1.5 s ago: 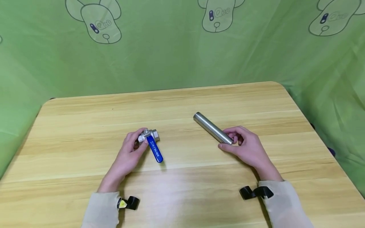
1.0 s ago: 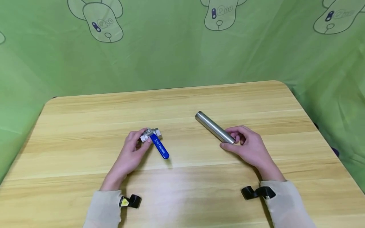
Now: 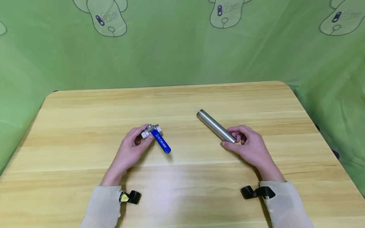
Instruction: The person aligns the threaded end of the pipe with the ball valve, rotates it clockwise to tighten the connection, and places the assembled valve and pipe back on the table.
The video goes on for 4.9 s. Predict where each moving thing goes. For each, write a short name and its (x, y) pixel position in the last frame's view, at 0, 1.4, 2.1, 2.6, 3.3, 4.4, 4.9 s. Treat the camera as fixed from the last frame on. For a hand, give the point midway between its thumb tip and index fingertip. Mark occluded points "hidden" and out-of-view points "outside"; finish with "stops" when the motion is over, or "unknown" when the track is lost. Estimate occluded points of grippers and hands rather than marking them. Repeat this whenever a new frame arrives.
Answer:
steel ball valve with blue handle: (152, 132) (161, 135) (163, 140) (164, 140) (163, 140) stops
threaded steel pipe: (217, 127) (203, 134) (201, 137) stops
left hand: (160, 131) (168, 138) stops
right hand: (232, 137) (227, 135) (226, 136) (226, 136) (224, 135) (226, 138) (222, 131)

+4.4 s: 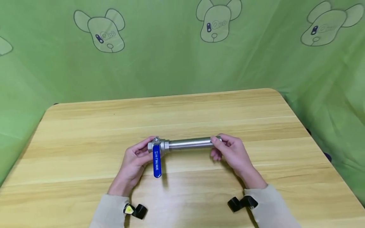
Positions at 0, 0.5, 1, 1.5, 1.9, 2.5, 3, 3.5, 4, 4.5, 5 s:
right hand: (220, 143) (216, 137) (215, 137) (215, 139) (216, 135) (214, 138) (214, 138) (214, 135) (214, 138) stops

